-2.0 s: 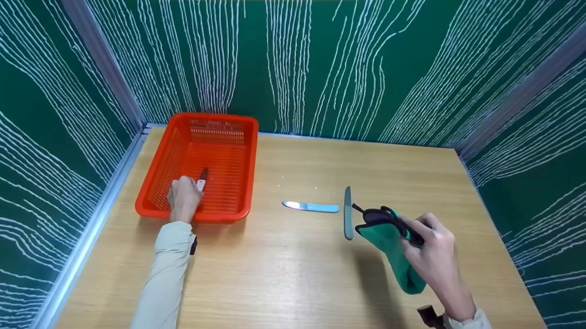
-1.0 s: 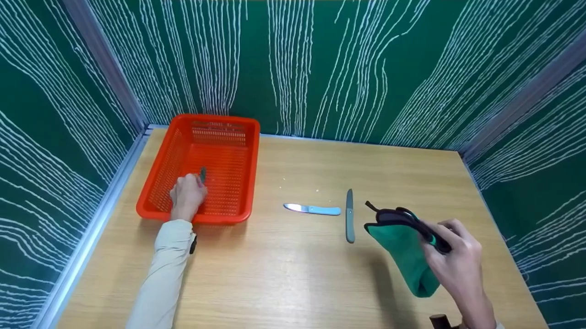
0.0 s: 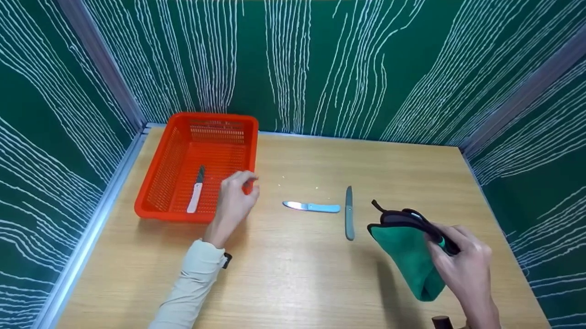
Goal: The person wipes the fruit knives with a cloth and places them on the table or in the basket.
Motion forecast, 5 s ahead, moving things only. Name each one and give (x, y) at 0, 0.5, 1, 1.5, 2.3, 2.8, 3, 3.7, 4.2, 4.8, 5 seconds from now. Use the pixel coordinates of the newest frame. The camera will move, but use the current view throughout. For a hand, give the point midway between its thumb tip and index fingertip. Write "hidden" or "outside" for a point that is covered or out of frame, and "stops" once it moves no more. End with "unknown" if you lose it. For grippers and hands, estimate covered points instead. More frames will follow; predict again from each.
light blue-handled fruit knife: (311, 207) (311, 207) (311, 207) (310, 207) (307, 204) (302, 203) (303, 202) (299, 210) (303, 207) (311, 206) (316, 210)
green cloth with black trim: (412, 249) (411, 249) (411, 246) (411, 239) (417, 240) (416, 242) (416, 243) (414, 243) (415, 243) (415, 235) (416, 232)
left hand: (272, 180) (310, 201) (336, 209) (342, 209) (337, 217) (325, 221) (321, 220) (302, 216) (306, 212) (312, 212) (316, 215)
right hand: (440, 227) (440, 228) (441, 226) (442, 217) (444, 219) (443, 222) (443, 222) (442, 222) (444, 221) (450, 216) (451, 212)

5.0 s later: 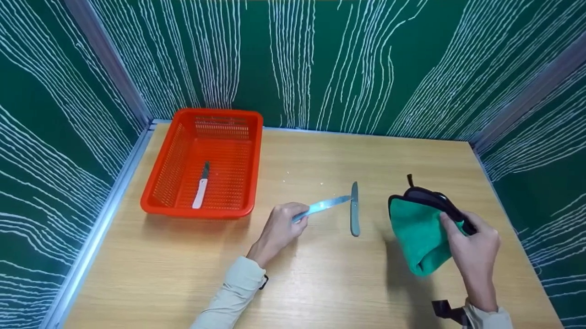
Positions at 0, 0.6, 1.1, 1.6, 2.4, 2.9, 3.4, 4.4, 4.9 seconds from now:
light blue-handled fruit knife: (320, 207) (341, 216) (342, 223) (325, 220) (331, 216) (332, 216) (335, 215) (331, 212) (329, 213)
green cloth with black trim: (423, 228) (406, 213) (381, 219) (370, 213) (380, 227) (400, 224) (389, 218) (374, 221) (395, 224)
left hand: (321, 211) (336, 224) (340, 227) (336, 224) (325, 223) (325, 224) (330, 224) (326, 221) (324, 221)
right hand: (459, 209) (442, 196) (393, 208) (363, 228) (394, 216) (430, 207) (413, 202) (384, 212) (423, 206)

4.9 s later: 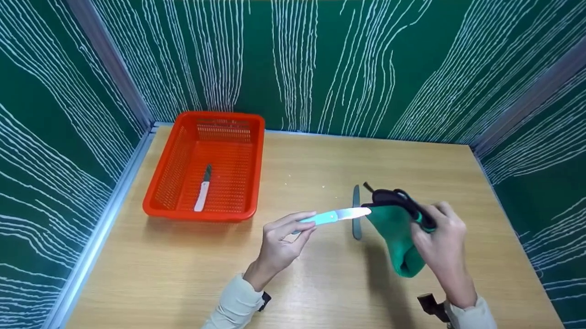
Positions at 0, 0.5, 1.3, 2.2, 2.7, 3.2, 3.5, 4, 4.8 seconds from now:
green cloth with black trim: (398, 228) (397, 221) (371, 213) (396, 230) (390, 222) (366, 212) (369, 209) (375, 228) (390, 237)
right hand: (426, 210) (426, 201) (362, 226) (420, 211) (413, 203) (371, 214) (362, 222) (389, 218) (413, 222)

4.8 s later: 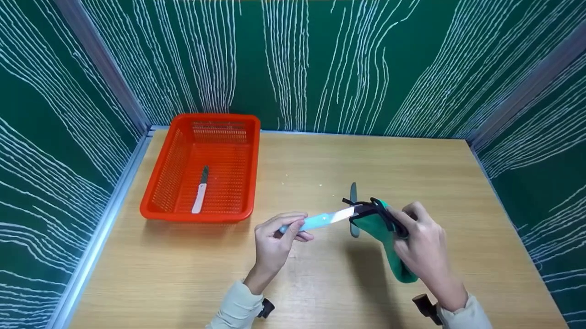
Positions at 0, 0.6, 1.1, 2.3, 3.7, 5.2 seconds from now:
green cloth with black trim: (385, 233) (386, 233) (394, 227) (356, 213) (370, 219) (385, 234)
left hand: (316, 220) (321, 223) (323, 227) (324, 227) (327, 229) (316, 219)
right hand: (408, 217) (407, 215) (417, 207) (369, 221) (381, 216) (399, 215)

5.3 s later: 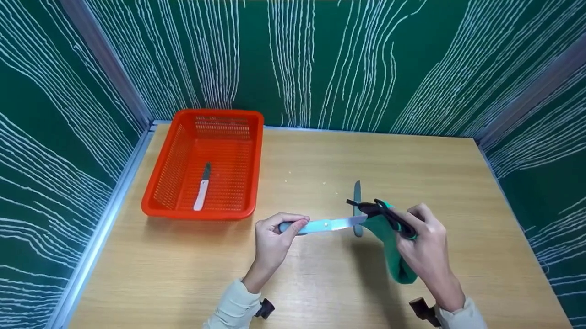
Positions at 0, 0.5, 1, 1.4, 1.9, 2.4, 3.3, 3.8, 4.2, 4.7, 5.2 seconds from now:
light blue-handled fruit knife: (324, 225) (324, 223) (316, 225) (321, 224) (314, 215) (300, 205) (257, 184) (232, 177) (220, 171) (215, 174) (213, 180)
green cloth with black trim: (390, 236) (384, 224) (359, 214) (363, 213) (397, 230) (395, 237) (402, 238) (403, 238) (407, 236) (411, 238) (415, 240)
left hand: (319, 219) (319, 215) (317, 214) (316, 214) (310, 212) (297, 206) (257, 190) (232, 184) (223, 179) (221, 175) (220, 174)
right hand: (407, 215) (401, 209) (346, 230) (359, 226) (413, 216) (413, 215) (422, 215) (423, 215) (430, 213) (435, 215) (437, 217)

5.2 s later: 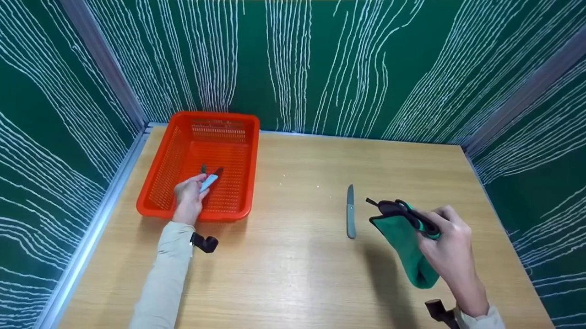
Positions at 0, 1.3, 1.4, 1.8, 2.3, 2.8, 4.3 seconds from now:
light blue-handled fruit knife: (210, 181) (220, 189) stops
green cloth with black trim: (406, 239) (413, 242) (414, 241) (419, 243) (420, 241) (420, 241) (413, 244)
left hand: (215, 175) (238, 179) (242, 177) (276, 178) (325, 200) (351, 216) (350, 221)
right hand: (427, 217) (436, 221) (440, 221) (449, 221) (458, 221) (456, 221) (446, 223)

